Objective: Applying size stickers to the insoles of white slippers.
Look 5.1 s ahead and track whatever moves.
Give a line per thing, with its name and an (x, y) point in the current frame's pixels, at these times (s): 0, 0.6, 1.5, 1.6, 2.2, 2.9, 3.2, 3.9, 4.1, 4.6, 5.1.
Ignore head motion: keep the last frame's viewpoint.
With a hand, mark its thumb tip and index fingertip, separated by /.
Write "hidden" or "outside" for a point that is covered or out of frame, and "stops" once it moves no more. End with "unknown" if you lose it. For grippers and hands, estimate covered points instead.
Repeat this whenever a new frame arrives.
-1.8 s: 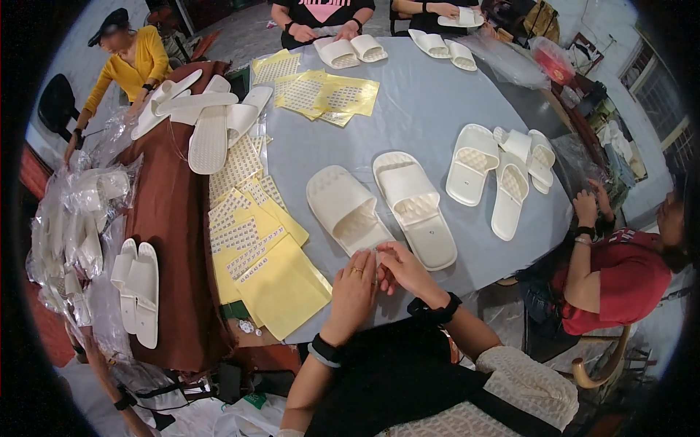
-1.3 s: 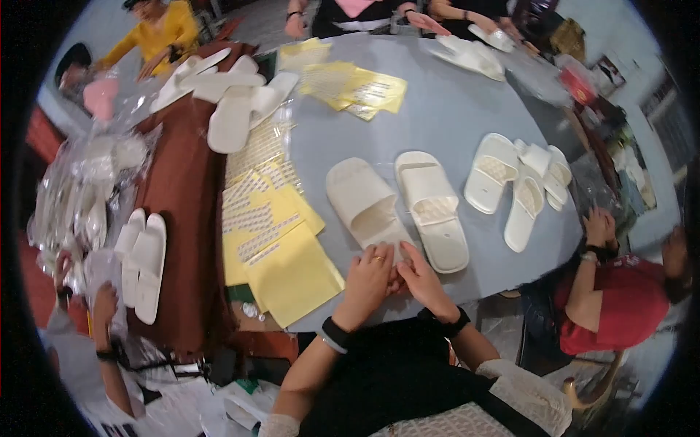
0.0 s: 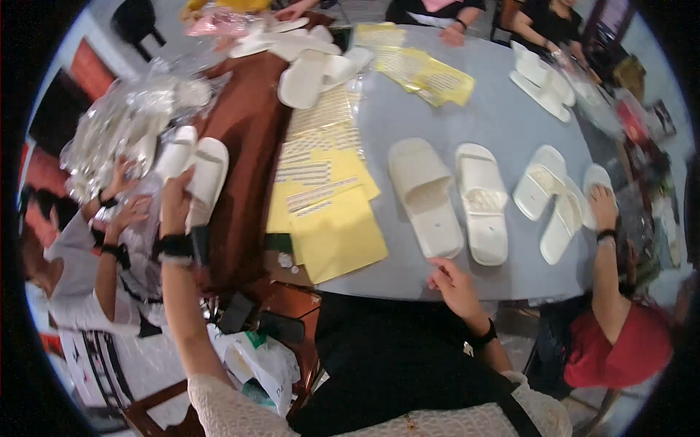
pair of white slippers: (452, 201) (452, 201) (452, 201) (452, 201) (452, 201) (452, 201) (452, 201) (452, 201) (452, 201) (462, 202) (528, 185)
pair of white slippers: (195, 175) (350, 240) (344, 275) (342, 275) (344, 274) (357, 271) (352, 271) (352, 271) (353, 271) (350, 272) (367, 263)
left hand: (190, 178)/(188, 168) (311, 243)/(332, 232) (351, 279)/(363, 268) (351, 279)/(363, 268) (349, 279)/(362, 271) (349, 281)/(363, 274) (353, 286)/(353, 262) (343, 277)/(354, 267) (344, 275)/(355, 265) (342, 272)/(356, 263) (315, 279)/(338, 268)
right hand: (435, 272)/(430, 262) (425, 255)/(421, 249) (353, 205)/(355, 201) (353, 205)/(355, 201) (355, 205)/(356, 194) (389, 206)/(389, 210) (501, 237)/(502, 237) (503, 236)/(505, 237) (506, 232)/(509, 233) (449, 219)/(455, 198) (526, 195)/(534, 178)

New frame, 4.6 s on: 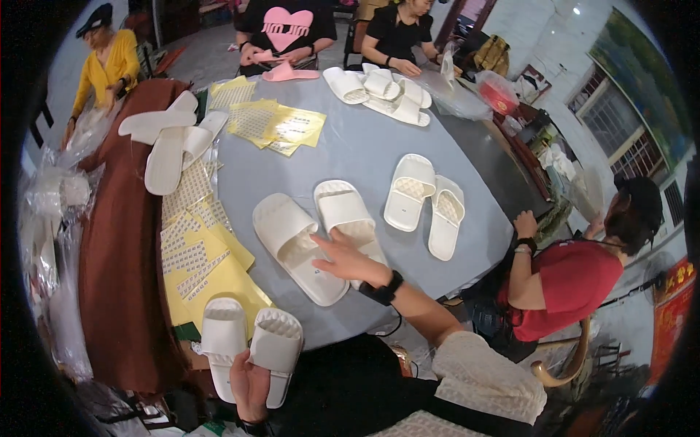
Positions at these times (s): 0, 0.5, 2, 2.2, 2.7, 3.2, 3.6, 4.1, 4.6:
pair of white slippers: (323, 241) (379, 202) (431, 174) stops
pair of white slippers: (252, 347) (251, 344) (328, 253) (324, 260) stops
left hand: (245, 350)/(254, 336) (218, 374)/(230, 358) (343, 314)/(307, 290) (336, 328)/(310, 302) (324, 311)/(318, 298) (321, 300)/(315, 297) (322, 309)/(317, 302) (317, 309)/(311, 305) (317, 312)/(313, 310)
right hand: (318, 261)/(316, 239) (381, 210)/(386, 190) (372, 301)/(351, 276) (375, 310)/(355, 286) (371, 286)/(371, 279) stops

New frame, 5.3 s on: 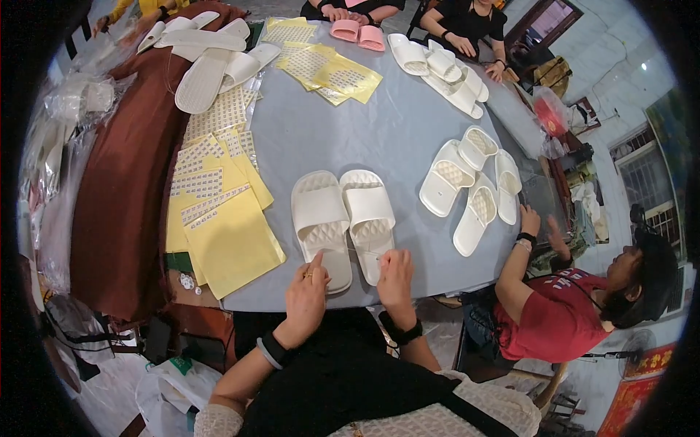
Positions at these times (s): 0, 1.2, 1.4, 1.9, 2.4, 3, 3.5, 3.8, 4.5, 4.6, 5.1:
yellow size sticker sheet: (234, 243) (234, 243) (234, 243) (234, 243) (234, 243) (234, 243) (234, 243) (241, 247) (273, 248) (276, 242) (276, 237)
left hand: (326, 281)/(322, 271) (332, 287)/(323, 272) (323, 285)/(312, 271) (190, 289)/(187, 285) (193, 282)/(179, 271) (199, 233)/(184, 214) (194, 234)/(184, 227) (202, 238)/(191, 237) (261, 279)/(263, 271) (271, 284)/(271, 275) (274, 290)/(275, 277)
right hand: (382, 261)/(386, 257) (343, 286)/(346, 279) (345, 286)/(348, 278) (355, 268)/(356, 265) (355, 268)/(356, 265) (357, 271)/(358, 268) (341, 271)/(343, 267) (335, 281)/(337, 277) (274, 282)/(281, 272) (282, 280)/(287, 270) (284, 285)/(291, 275)

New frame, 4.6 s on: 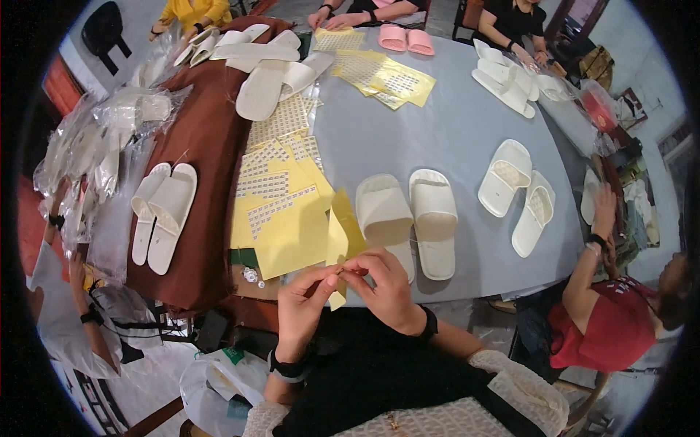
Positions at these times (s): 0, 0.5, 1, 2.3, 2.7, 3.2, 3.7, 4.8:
yellow size sticker sheet: (342, 238) (342, 233) (340, 238) (348, 277) (358, 276) (360, 274) (362, 268) (335, 274)
left hand: (335, 278)/(335, 269) (338, 284)/(339, 272) (342, 284)/(343, 272) (279, 279)/(287, 276) (300, 263)/(295, 251) (337, 272)/(335, 268) (345, 285)/(346, 276) (281, 275)/(283, 272)
right hand: (346, 274)/(351, 265) (347, 279)/(355, 270) (352, 278)/(359, 269) (400, 253)/(403, 236) (393, 267)/(392, 260) (371, 270)/(375, 263) (359, 279)/(364, 270) (436, 261)/(440, 260)

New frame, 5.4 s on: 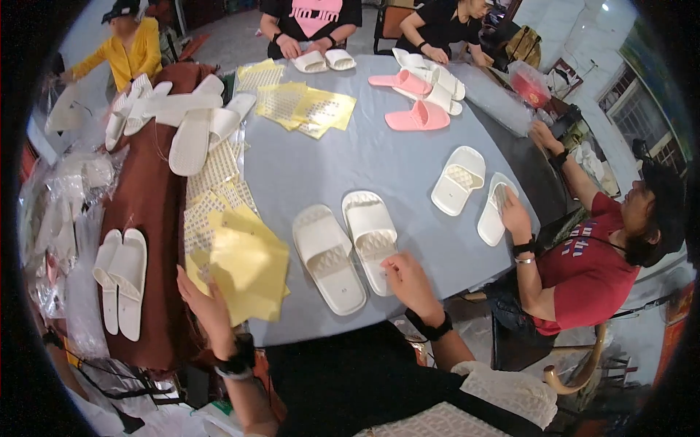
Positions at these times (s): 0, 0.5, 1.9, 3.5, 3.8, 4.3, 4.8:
pair of white slippers: (349, 251) (353, 249) (469, 191) (469, 191) (469, 191) hidden hidden
left hand: (208, 280)/(178, 265) (311, 320)/(285, 293) (253, 296)/(234, 276) (370, 298)/(371, 284) (328, 318)/(330, 307) (355, 308)/(356, 296) (363, 292)/(360, 288)
right hand: (388, 268)/(388, 264) (336, 268)/(344, 246) (367, 290)/(365, 260) (414, 251)/(420, 230) (408, 272)/(409, 263) (396, 269)/(400, 266) (401, 271)/(404, 269)

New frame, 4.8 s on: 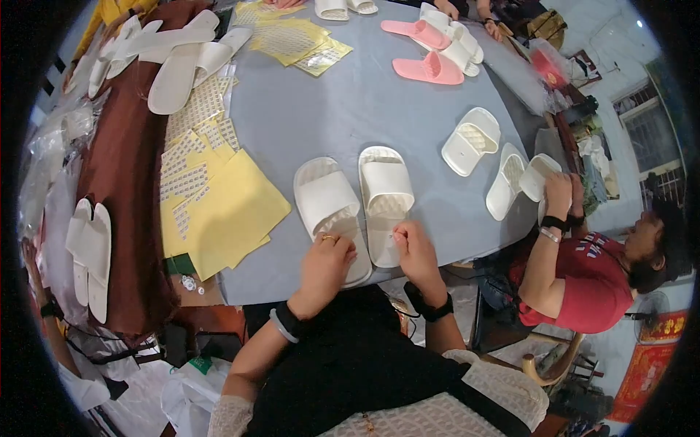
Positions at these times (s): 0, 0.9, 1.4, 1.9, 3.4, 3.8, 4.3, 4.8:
left hand: (352, 254)/(349, 249) (277, 242)/(270, 238) (248, 227)/(243, 227) (245, 224)/(237, 226) (265, 245)/(251, 226) (205, 260)/(203, 250) (184, 297)/(179, 293) (196, 288)/(192, 285)
right hand: (397, 236)/(400, 233) (328, 246)/(329, 245) (262, 216)/(268, 210) (259, 216)/(269, 207) (264, 206)/(271, 202) (261, 211)/(267, 209) (212, 284)/(211, 276) (230, 242)/(230, 239)

